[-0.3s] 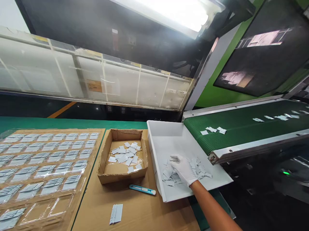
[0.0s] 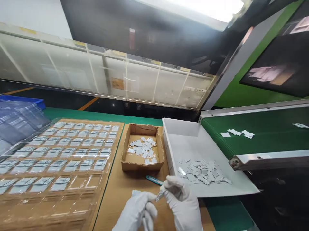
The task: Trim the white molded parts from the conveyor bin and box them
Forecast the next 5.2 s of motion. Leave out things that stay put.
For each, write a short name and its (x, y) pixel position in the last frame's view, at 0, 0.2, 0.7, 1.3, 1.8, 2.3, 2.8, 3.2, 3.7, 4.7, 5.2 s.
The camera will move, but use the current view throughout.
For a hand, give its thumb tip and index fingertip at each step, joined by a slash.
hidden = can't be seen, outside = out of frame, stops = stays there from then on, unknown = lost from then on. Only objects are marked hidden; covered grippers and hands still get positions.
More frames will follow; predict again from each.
small white molded plate: (160, 194) (148, 206) (135, 197) (140, 149) hidden hidden hidden hidden hidden hidden hidden
small white molded plate: hidden hidden hidden hidden hidden (163, 183) (142, 213) (143, 214) (143, 214) (142, 173) hidden
right hand: (165, 187)/(167, 179) (149, 202)/(151, 193) (132, 200)/(137, 192) (179, 181)/(180, 175) (181, 174)/(182, 172) (165, 194)/(159, 193) (142, 221)/(143, 204) (141, 224)/(142, 209) (142, 227)/(143, 211) (157, 202)/(160, 187) (181, 153)/(183, 153)

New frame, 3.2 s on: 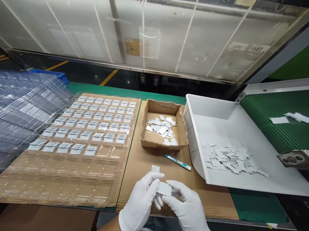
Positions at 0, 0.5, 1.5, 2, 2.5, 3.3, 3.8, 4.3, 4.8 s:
small white molded plate: (165, 189) (164, 189) (164, 153) hidden hidden hidden hidden hidden hidden
small white molded plate: hidden hidden hidden hidden (203, 153) (164, 190) stops
left hand: (161, 179)/(164, 179) (160, 178)/(163, 179) (165, 151)/(163, 150) (170, 173)/(171, 164) unknown
right hand: (163, 196)/(164, 183) (163, 199)/(164, 186) (180, 183)/(184, 170) (210, 136)/(212, 137) (205, 148)/(209, 165) (163, 196)/(164, 187) (162, 199)/(164, 188) stops

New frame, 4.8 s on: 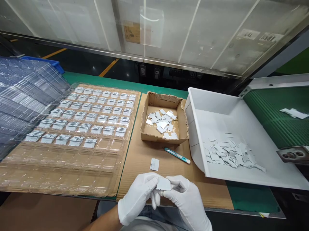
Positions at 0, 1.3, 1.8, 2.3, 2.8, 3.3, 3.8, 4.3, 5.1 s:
left hand: (163, 175)/(164, 192) (167, 168)/(169, 161) unknown
right hand: (161, 192)/(163, 182) (208, 141)/(210, 140) unknown

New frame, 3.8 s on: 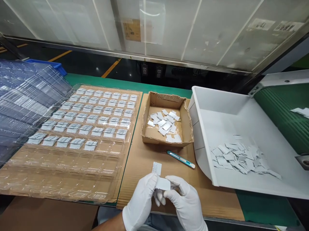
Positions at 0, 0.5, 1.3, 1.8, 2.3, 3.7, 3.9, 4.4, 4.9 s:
small white molded plate: hidden hidden hidden hidden hidden (198, 163) (176, 174) (170, 184) (168, 184)
left hand: (158, 174)/(164, 192) (158, 174)/(164, 192) (165, 172)/(160, 199) (162, 171)/(164, 198) (163, 171)/(164, 198) (181, 182)/(181, 174) (177, 177)/(175, 181) (171, 180)/(164, 191) (164, 175)/(165, 192)
right hand: (164, 189)/(163, 182) (164, 191)/(164, 183) (163, 191)/(164, 183) (164, 190)/(165, 183) (164, 189)/(165, 184) (202, 157)/(205, 167) (173, 174)/(181, 183) (169, 188)/(170, 176) (168, 191)/(170, 178)

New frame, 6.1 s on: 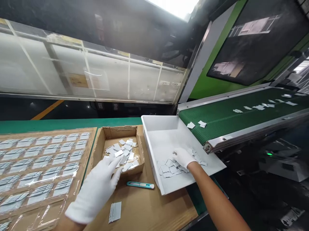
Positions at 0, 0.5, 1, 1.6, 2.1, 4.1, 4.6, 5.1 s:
small white molded plate: hidden hidden (127, 221) (125, 229) (126, 227) hidden hidden hidden
small white molded plate: hidden hidden hidden hidden hidden (133, 218) (129, 226) (128, 228)
right hand: (170, 154)/(172, 153) (165, 158)/(169, 165) (130, 228)/(130, 210) outside/(126, 225) outside/(125, 226) (141, 215)/(140, 226) outside/(129, 216) outside/(125, 220)

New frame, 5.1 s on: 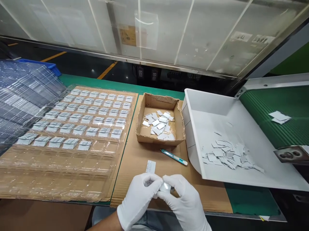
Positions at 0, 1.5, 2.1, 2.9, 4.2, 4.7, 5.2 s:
right hand: (161, 189)/(163, 180) (161, 197)/(163, 184) stops

